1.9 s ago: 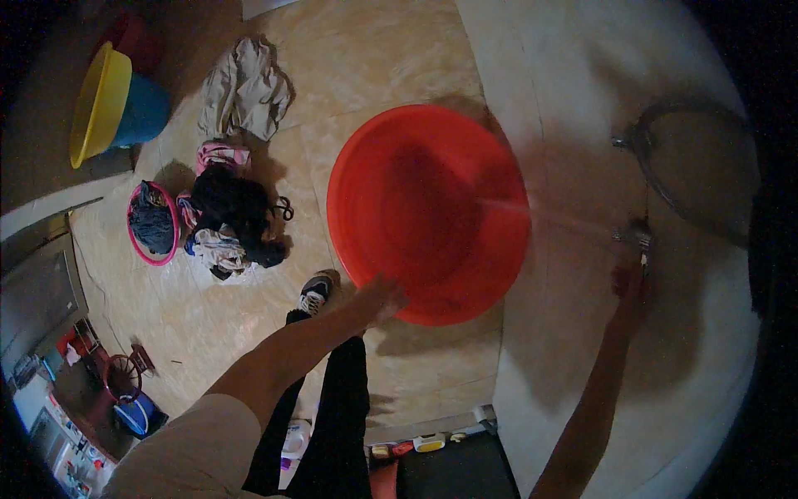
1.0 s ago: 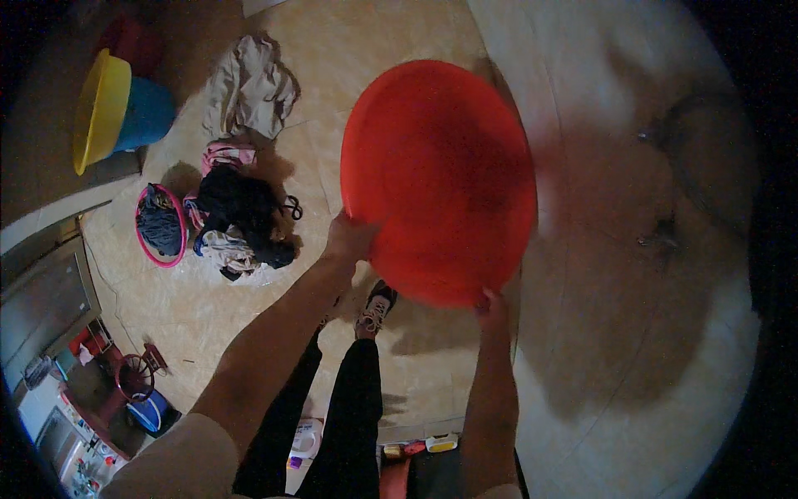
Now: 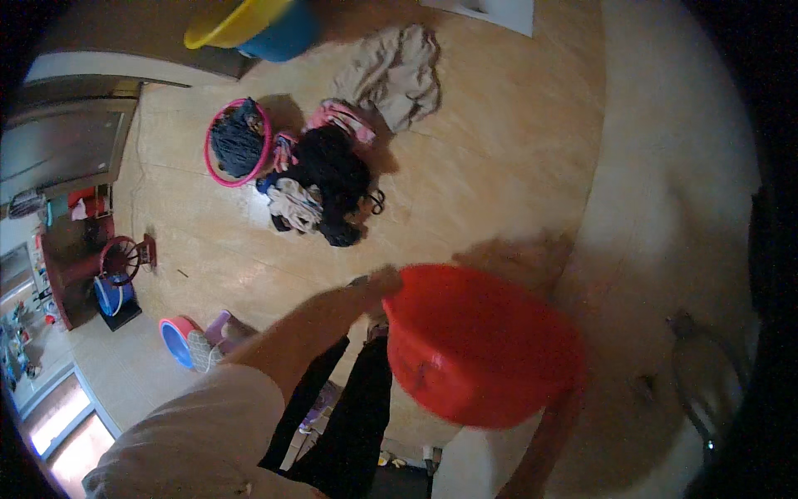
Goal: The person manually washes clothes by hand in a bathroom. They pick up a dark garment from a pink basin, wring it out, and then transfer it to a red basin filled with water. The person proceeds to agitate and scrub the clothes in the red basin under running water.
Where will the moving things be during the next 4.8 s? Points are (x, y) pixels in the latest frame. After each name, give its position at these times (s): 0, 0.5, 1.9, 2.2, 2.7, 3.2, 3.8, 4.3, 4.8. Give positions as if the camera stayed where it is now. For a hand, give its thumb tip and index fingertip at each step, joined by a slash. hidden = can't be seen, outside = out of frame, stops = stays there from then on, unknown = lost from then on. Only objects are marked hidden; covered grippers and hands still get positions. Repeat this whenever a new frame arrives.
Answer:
large red plastic basin: (484, 346) (485, 306) (486, 279) stops
pink basin of laundry: (238, 142) (238, 142) (238, 142) (238, 142) (238, 142) (225, 175) (237, 286) (208, 302) (208, 302)
dark blue garment: (237, 141) (237, 141) (237, 141) (237, 141) (237, 141) (234, 165) (258, 271) (241, 278) (215, 298)
left hand: (399, 284)/(397, 283) (392, 253)/(387, 249) (325, 280)/(329, 270) (225, 289)/(229, 280) (220, 209)/(223, 201) (222, 188)/(229, 186) (244, 278)/(248, 273) (233, 279)/(233, 269) (214, 276)/(218, 274)
right hand: (588, 357)/(588, 347) (573, 356)/(569, 345) (365, 344)/(367, 336) (358, 360)/(364, 354) (271, 350)/(280, 341) (234, 348)/(242, 337) (242, 349)/(246, 335) (246, 304)/(256, 294) (197, 310)/(203, 300)

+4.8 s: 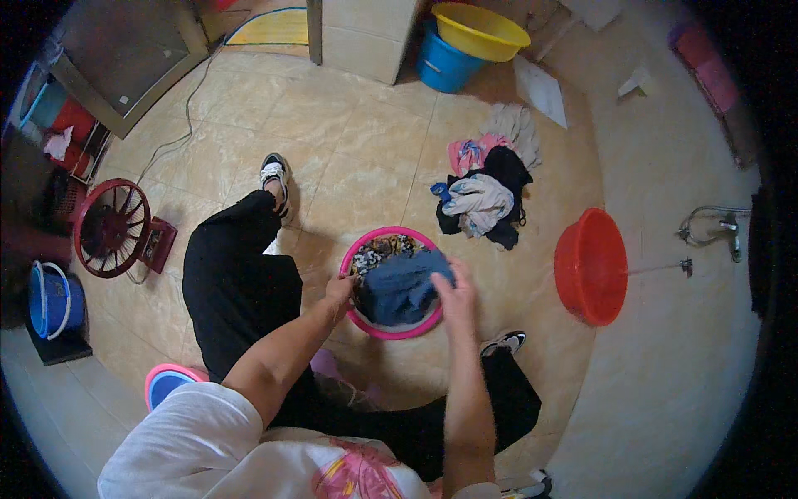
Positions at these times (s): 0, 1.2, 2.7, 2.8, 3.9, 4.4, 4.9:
dark blue garment: (401, 286) (459, 294) (430, 276) (421, 272) (439, 282) (449, 295) (433, 302)
left hand: (355, 274)/(354, 274) (407, 244)/(428, 257) (409, 253)/(424, 256) (407, 251)/(421, 254) (381, 220)/(428, 230) (417, 238)/(440, 249) (418, 251)/(431, 264)
right hand: (433, 276)/(441, 263) (512, 285)/(514, 264) (417, 267)/(422, 270) (414, 269)/(419, 272) (520, 256)/(532, 238) (379, 299)/(388, 275) (438, 253)/(441, 261)

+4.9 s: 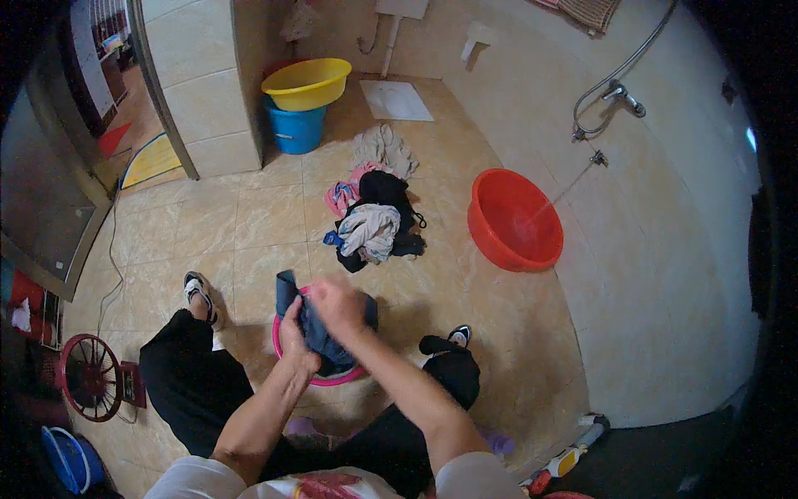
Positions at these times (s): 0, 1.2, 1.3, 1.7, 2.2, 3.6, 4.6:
dark blue garment: (324, 329) (323, 337) (330, 323) (331, 344) (298, 274) (315, 309) (319, 323)
left hand: (300, 296)/(316, 301) (301, 309)/(310, 306) (304, 309)/(296, 304) (327, 320)/(340, 319) (275, 284)/(310, 256) (292, 293)/(318, 286) (288, 298)/(317, 292)
right hand: (312, 289)/(320, 294) (299, 301)/(305, 303) (272, 343)/(278, 339) (322, 271)/(322, 266) (352, 291)/(326, 290) (308, 281)/(318, 288) (353, 286)/(351, 286)

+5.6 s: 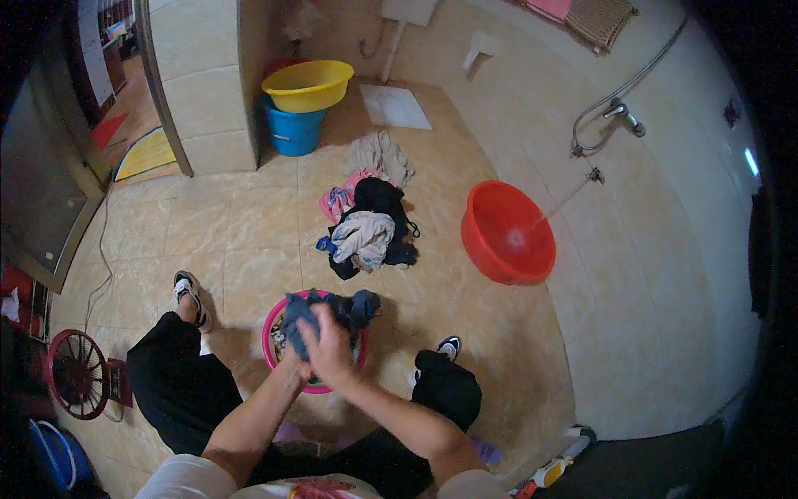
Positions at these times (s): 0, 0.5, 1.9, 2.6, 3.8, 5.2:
dark blue garment: (322, 317) (320, 322) (309, 308) (316, 325) (295, 321) (310, 339)
left hand: (292, 306)/(324, 308) (285, 305)/(308, 298) (253, 312)/(267, 307) (288, 292)/(303, 299) (256, 279)/(259, 303) (290, 306)/(305, 309)
right hand: (298, 324)/(304, 310) (280, 343)/(281, 326) (329, 303)/(337, 282) (306, 301)/(311, 296) (322, 304)/(325, 281) (293, 318)/(302, 318)

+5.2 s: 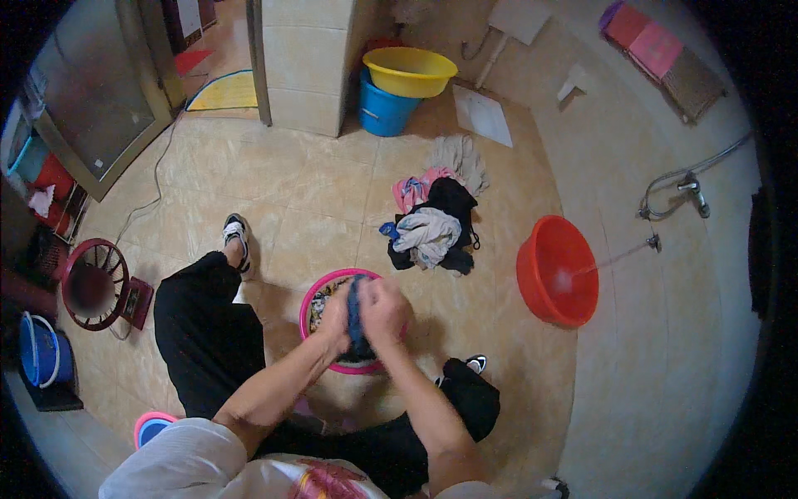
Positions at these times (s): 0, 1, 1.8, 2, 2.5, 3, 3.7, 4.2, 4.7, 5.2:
dark blue garment: (359, 319) (348, 333) (400, 304) (381, 292) (366, 321) (354, 318) (354, 332) (346, 331) (339, 328) (370, 302)
left hand: (348, 281)/(363, 289) (352, 290)/(364, 300) (335, 324)/(345, 297) (316, 269)/(339, 265) (360, 293)/(377, 299) (341, 295)/(350, 297) (347, 307)/(360, 315) (341, 312)/(356, 315) (331, 290)/(362, 291) (318, 278)/(356, 275)
right hand: (350, 294)/(358, 297) (354, 300)/(357, 302) (459, 279)/(447, 262) (442, 275)/(427, 268) (374, 281)/(378, 286) (326, 329)/(336, 335) (353, 301)/(360, 314) (307, 345)/(323, 350) (384, 289)/(362, 293) (469, 270)/(444, 253)

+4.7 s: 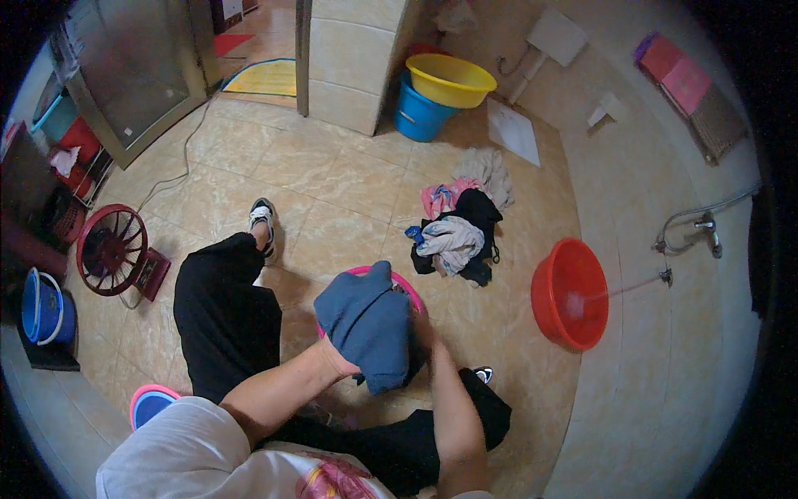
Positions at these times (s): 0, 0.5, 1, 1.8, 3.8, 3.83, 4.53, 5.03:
dark blue garment: (368, 323) (404, 302) (376, 306) (383, 325) (383, 342) (372, 341) (382, 339) (390, 324)
left hand: (371, 285)/(400, 290) (360, 271)/(395, 274) (372, 284)/(388, 286) (377, 298)/(384, 306) (387, 299)/(399, 308) (381, 297)/(392, 306) (383, 298)/(398, 307) (375, 290)/(380, 300)
right hand: (414, 291)/(391, 293) (499, 283)/(477, 264) (352, 333)/(364, 309) (362, 324)/(369, 328) (393, 300)/(396, 305) (376, 310)/(379, 314) (382, 304)/(386, 307) (351, 325)/(360, 331)

